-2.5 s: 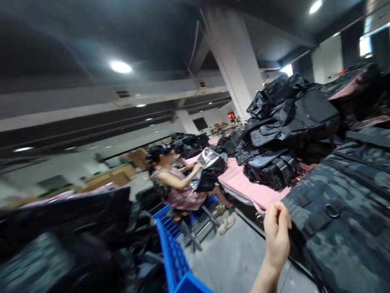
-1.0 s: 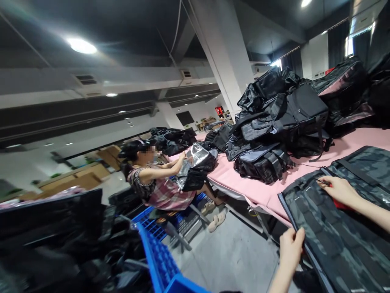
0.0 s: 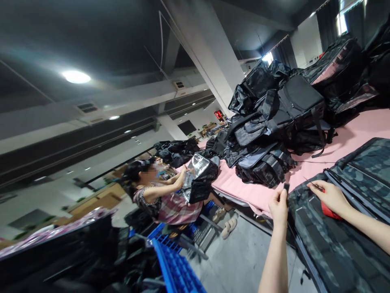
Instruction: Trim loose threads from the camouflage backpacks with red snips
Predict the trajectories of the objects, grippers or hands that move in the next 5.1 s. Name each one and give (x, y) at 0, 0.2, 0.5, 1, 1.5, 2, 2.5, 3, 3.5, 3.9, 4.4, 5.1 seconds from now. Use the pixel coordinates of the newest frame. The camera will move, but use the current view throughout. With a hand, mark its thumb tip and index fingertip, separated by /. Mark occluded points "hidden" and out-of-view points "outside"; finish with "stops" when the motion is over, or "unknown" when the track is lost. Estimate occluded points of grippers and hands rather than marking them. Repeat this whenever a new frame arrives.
red thread snips: (325, 203) (323, 207) (321, 213) (315, 206) (315, 208) (313, 208) (314, 211) (315, 204) (318, 208) (316, 204) (308, 206) (306, 204)
camouflage backpack with webbing: (347, 220) (350, 224) (355, 227) (343, 227) (343, 224) (341, 224) (341, 226) (341, 227) (336, 232) (334, 228) (332, 229) (335, 232)
left hand: (282, 189)/(287, 194) (292, 199)/(294, 199) (297, 208)/(300, 205) (286, 198)/(288, 205) (285, 200)/(287, 206) (286, 202)/(289, 206) (286, 203)/(290, 207) (286, 203)/(290, 210) (299, 214)/(300, 204) (288, 204)/(292, 206) (286, 206)/(290, 208) (289, 208)/(294, 209)
right hand: (311, 186)/(309, 188) (306, 191)/(305, 197) (303, 198)/(308, 207) (306, 198)/(304, 195) (306, 200)/(304, 198) (305, 201)/(303, 199) (305, 202)/(303, 201) (305, 200)/(303, 200) (301, 203)/(311, 209) (304, 200)/(307, 198) (304, 206)/(301, 200) (305, 204)/(301, 198)

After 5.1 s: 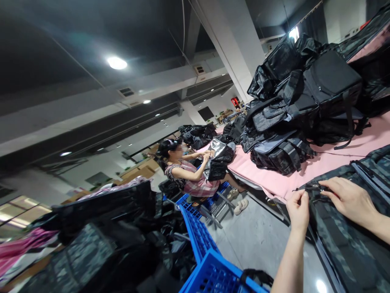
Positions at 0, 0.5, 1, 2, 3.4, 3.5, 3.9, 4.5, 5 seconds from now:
red thread snips: (326, 190) (336, 194) (338, 196) (336, 197) (338, 200) (337, 195) (333, 203) (330, 203) (325, 201)
camouflage backpack with webbing: (356, 221) (359, 221) (366, 224) (366, 227) (363, 225) (362, 224) (363, 225) stops
left hand: (305, 192)/(311, 194) (308, 196)/(313, 201) (312, 197)/(316, 198) (308, 193)/(310, 192) (311, 199)/(313, 200) (307, 198)/(310, 198) (301, 195)/(305, 201) (304, 199)/(307, 202) (300, 196)/(303, 197)
right hand: (325, 191)/(320, 184) (322, 193)/(320, 190) (320, 189)/(318, 189) (318, 197)/(318, 197) (320, 193)/(317, 190) (324, 190)/(322, 185) (324, 199)/(321, 191) (324, 201)/(322, 196) (323, 202)/(319, 196)

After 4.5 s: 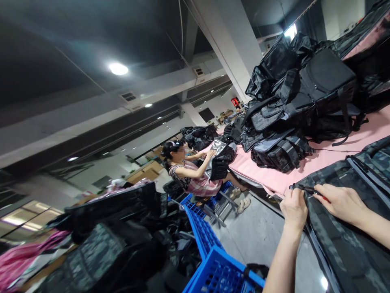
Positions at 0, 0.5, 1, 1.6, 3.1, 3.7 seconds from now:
red thread snips: (323, 196) (318, 194) (313, 193) (314, 193) (325, 194) (331, 187)
right hand: (317, 194)/(316, 190) (316, 195)/(313, 190) (314, 194)/(312, 189) (314, 193)/(311, 189) (315, 191)/(312, 188) (321, 182)/(319, 180)

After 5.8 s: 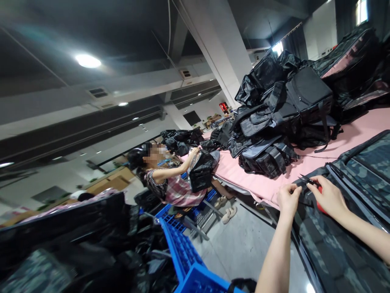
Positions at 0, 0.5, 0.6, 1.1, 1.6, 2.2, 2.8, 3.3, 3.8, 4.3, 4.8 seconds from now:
right hand: (310, 184)/(310, 183) (312, 191)/(312, 189) (312, 191)/(312, 189) (311, 191)/(311, 189) (313, 191)/(312, 190) (313, 192)/(312, 191) (314, 183)/(315, 181) stops

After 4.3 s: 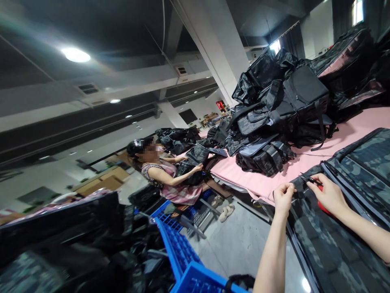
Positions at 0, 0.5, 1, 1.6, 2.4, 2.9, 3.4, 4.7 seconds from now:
red thread snips: (320, 188) (321, 187) (321, 188) (317, 185) (342, 191) (366, 196) hidden (379, 270)
camouflage backpack with webbing: (344, 212) (346, 212) (344, 211) (343, 211) (343, 209) (349, 210) (381, 226) (347, 199)
left hand: (294, 186)/(295, 189) (281, 182)/(282, 186) (300, 184)/(295, 181) (288, 183)/(291, 185) (293, 182)/(295, 183) (295, 182)/(292, 180) (293, 173)/(294, 173) (318, 240)/(323, 253)

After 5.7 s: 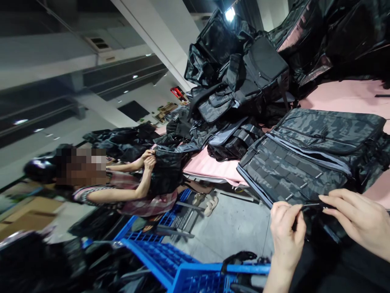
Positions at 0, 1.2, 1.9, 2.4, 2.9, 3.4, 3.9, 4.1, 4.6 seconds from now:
red thread snips: (326, 207) (342, 203) (340, 212) (330, 233) (354, 214) (328, 214) (336, 215) (337, 222) (340, 224)
left hand: (298, 215)/(304, 208) (303, 216)/(310, 212) (303, 215)/(308, 213) (316, 227)/(318, 226) (294, 208)/(295, 216) (295, 210)/(298, 218) (294, 212)/(297, 217) (309, 225)/(313, 222) (308, 219)/(310, 224)
right hand: (331, 208)/(322, 199) (332, 206)/(324, 200) (322, 211)/(319, 203) (315, 197)/(323, 218) (345, 192)/(337, 188) (315, 213)/(311, 205) (322, 210)/(318, 198) (314, 221)/(311, 206) (318, 218)/(314, 211)

